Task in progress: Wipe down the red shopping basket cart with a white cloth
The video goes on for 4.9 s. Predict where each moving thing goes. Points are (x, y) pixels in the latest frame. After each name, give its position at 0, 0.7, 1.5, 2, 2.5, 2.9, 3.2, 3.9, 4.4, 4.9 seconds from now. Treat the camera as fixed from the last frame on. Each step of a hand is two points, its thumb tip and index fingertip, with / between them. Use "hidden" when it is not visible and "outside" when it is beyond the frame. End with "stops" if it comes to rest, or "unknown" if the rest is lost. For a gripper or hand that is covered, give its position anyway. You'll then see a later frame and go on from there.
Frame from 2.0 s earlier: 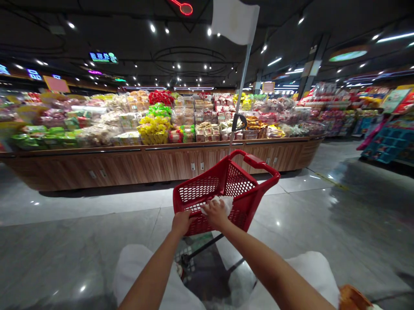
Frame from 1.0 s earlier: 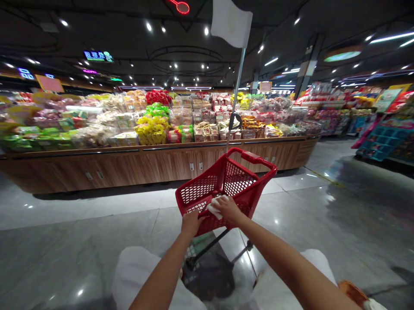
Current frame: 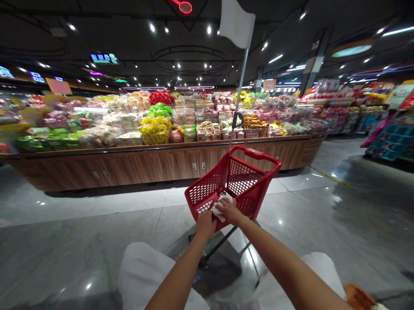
red shopping cart with flag: (230, 191) (236, 190) (219, 193) (203, 194) (197, 195) (198, 196) (201, 195) (209, 193) stops
white cloth: (222, 207) (241, 210) (231, 208) (230, 205) (216, 211) (219, 212) (227, 208) (228, 211) (231, 211) (233, 208)
left hand: (215, 221)/(215, 214) (212, 210)/(215, 205) (212, 219)/(212, 216) (203, 221)/(201, 217) (204, 221)/(203, 219) (203, 221)/(203, 218) (205, 220)/(206, 219) (207, 224)/(213, 213) (210, 225)/(215, 214) (211, 224)/(214, 214)
right hand: (220, 213)/(214, 207) (231, 215)/(225, 209) (229, 220)/(225, 211) (222, 213)/(220, 208) (213, 218)/(214, 207) (211, 219)/(210, 214) (216, 217)/(215, 213) (214, 216)/(212, 213) (217, 217)/(215, 213) (223, 216)/(219, 211)

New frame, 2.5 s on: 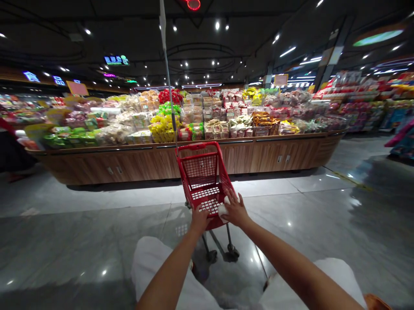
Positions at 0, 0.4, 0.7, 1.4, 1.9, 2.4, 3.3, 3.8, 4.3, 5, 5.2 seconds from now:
red shopping cart with flag: (205, 193) (207, 194) (210, 193) (217, 192) stops
white cloth: (224, 209) (227, 211) (235, 207) (236, 211) (239, 211) (242, 208) (234, 212) (238, 209) (233, 212) (237, 210) (237, 213)
left hand: (212, 219)/(211, 217) (211, 219)/(211, 216) (213, 218)/(215, 217) (215, 222)/(221, 212) (218, 223)/(223, 213) (219, 223)/(223, 213) (213, 221)/(217, 213) (217, 221)/(220, 215) (215, 222)/(218, 216) (216, 223)/(221, 215) (217, 222)/(221, 213)
right hand: (221, 216)/(223, 205) (219, 217)/(218, 212) (224, 215)/(223, 212) (222, 215)/(220, 212) (225, 215)/(224, 212) (231, 215)/(227, 210) (221, 216)/(217, 211) (224, 219)/(225, 211) (234, 218)/(228, 209) (231, 217)/(226, 211) (225, 219)/(220, 212)

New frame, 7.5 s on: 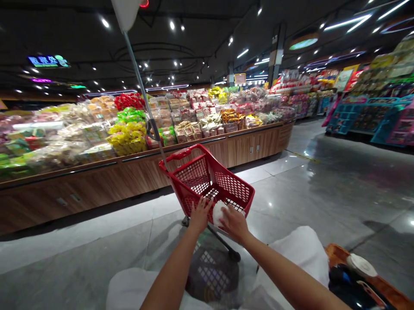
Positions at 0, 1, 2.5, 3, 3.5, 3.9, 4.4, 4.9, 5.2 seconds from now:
red shopping cart with flag: (207, 190) (205, 188) (217, 201) (220, 201) (219, 200) (220, 200) (219, 200) (226, 198) (225, 193)
white cloth: (219, 213) (226, 210) (209, 208) (184, 209) (246, 205) (220, 206) (216, 206) (194, 203) (209, 195)
left hand: (206, 217)/(212, 199) (212, 216)/(215, 198) (168, 210)/(176, 200) (169, 191)/(173, 191) (169, 188)/(173, 187) (171, 188)/(175, 189) (172, 187)/(174, 188) (180, 188)/(183, 190) (194, 184)/(192, 178)
right hand: (220, 219)/(222, 210) (224, 209)/(221, 203) (214, 208)/(207, 201) (186, 209)/(181, 197) (251, 206)/(242, 200) (219, 207)/(213, 198) (218, 206)/(210, 199) (193, 201)/(189, 191) (209, 194)/(206, 184)

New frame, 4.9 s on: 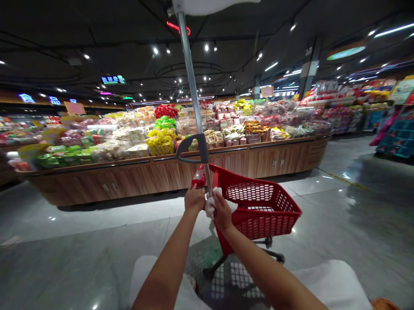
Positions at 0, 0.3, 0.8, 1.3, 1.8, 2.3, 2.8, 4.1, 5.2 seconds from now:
red shopping cart with flag: (246, 207) (246, 201) (236, 196) (231, 200) (231, 198) (233, 196) (241, 193) (225, 195) (228, 208)
white cloth: (215, 205) (229, 200) (256, 209) (238, 198) (235, 198) (241, 197) (241, 189) (250, 196) (245, 206)
left hand: (203, 189)/(205, 192) (216, 187)/(214, 182) (221, 182)/(216, 173) (213, 186)/(214, 184) (207, 188)/(205, 191) (209, 189)/(210, 191) (222, 187)/(221, 187) (224, 198)/(227, 193) (207, 221)/(209, 208)
right hand: (213, 203)/(211, 193) (230, 199)/(227, 189) (260, 210)/(255, 193) (219, 190)/(217, 183) (222, 198)/(224, 188) (230, 205)/(229, 192) (231, 195)/(226, 185) (233, 196)/(230, 192) (242, 212)/(236, 204)

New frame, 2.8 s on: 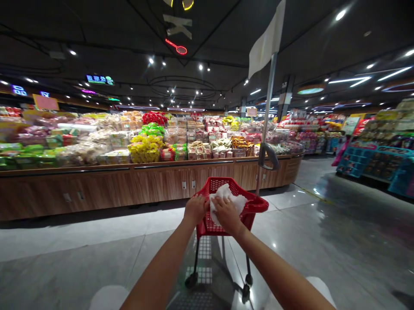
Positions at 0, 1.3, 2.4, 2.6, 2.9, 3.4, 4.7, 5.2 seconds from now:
red shopping cart with flag: (226, 207) (211, 209) (213, 223) (217, 226) (224, 224) (222, 220) (233, 213) (234, 214)
white cloth: (226, 203) (236, 211) (230, 221) (242, 224) (214, 235) (252, 215) (224, 233) (222, 245)
left hand: (208, 201)/(207, 201) (209, 213)/(213, 207) (190, 238)/(193, 224) (186, 239)/(187, 235) (195, 242)/(195, 241) (197, 238)/(197, 237) (207, 245)/(206, 231) (203, 255)/(207, 231)
right hand: (217, 209)/(212, 198) (219, 210)/(216, 206) (227, 228)/(221, 219) (237, 227)/(235, 220) (208, 240)/(207, 233) (249, 220)/(245, 214) (224, 236)/(216, 232) (215, 252)/(209, 240)

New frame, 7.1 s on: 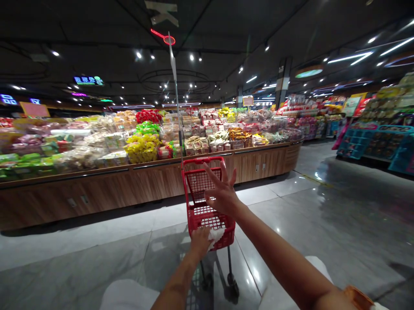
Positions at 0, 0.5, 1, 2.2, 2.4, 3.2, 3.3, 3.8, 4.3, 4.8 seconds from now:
white cloth: (215, 236) (214, 235) (203, 241) (211, 235) (199, 237) (197, 235) (196, 235) (210, 238) (216, 233) (207, 212)
left hand: (211, 239)/(211, 229) (217, 239)/(214, 227) (206, 241)/(205, 237) (211, 237)/(211, 234) (199, 241)/(200, 237) (196, 242)/(198, 239) (195, 242)/(198, 239) (211, 245)/(213, 239) (212, 238)/(215, 232) (210, 220)/(212, 209)
right hand: (206, 195)/(208, 199) (222, 228)/(220, 230) (220, 228)/(220, 231) (220, 225)/(219, 229) (220, 224)/(218, 228) (221, 224)/(219, 230) (222, 224)/(219, 231) (224, 229)/(222, 233) (229, 236)/(228, 243) (232, 224)/(232, 231)

